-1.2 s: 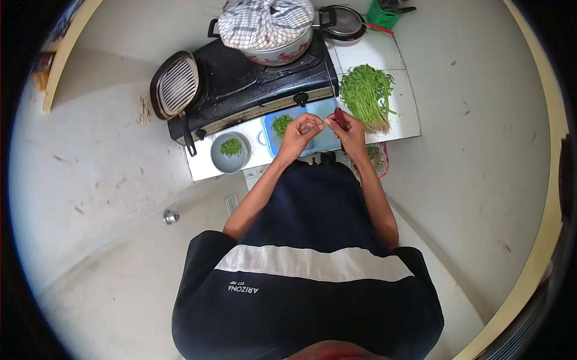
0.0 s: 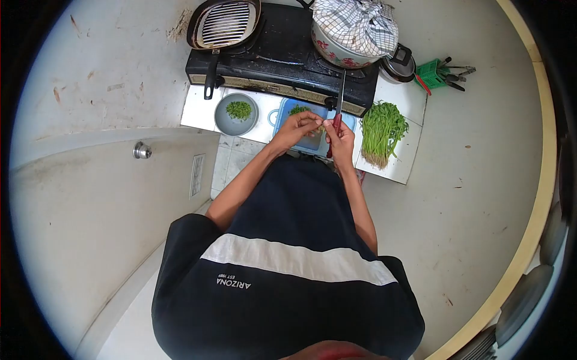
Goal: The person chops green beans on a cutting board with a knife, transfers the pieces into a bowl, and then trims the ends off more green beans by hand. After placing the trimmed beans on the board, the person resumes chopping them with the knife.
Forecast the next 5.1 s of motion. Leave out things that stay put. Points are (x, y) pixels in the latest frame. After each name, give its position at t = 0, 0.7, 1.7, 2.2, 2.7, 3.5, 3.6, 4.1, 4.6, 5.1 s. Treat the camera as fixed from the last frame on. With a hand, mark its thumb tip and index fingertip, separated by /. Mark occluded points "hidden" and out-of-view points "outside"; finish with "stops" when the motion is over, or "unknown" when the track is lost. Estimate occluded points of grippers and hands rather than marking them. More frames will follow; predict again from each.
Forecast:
red-handled knife: (338, 113) (318, 127) (295, 149) (294, 150) (292, 145) stops
thin green vegetable stem: (318, 125) (295, 131) (285, 128) stops
left hand: (318, 123)/(322, 121) (294, 133)/(295, 132) (284, 131)/(284, 128) (284, 133)/(286, 129) (284, 132)/(286, 128) (283, 134)/(285, 131) stops
right hand: (325, 122)/(323, 124) (309, 136)/(310, 140) (293, 157)/(300, 162) (292, 157)/(299, 162) (290, 153)/(297, 159) stops

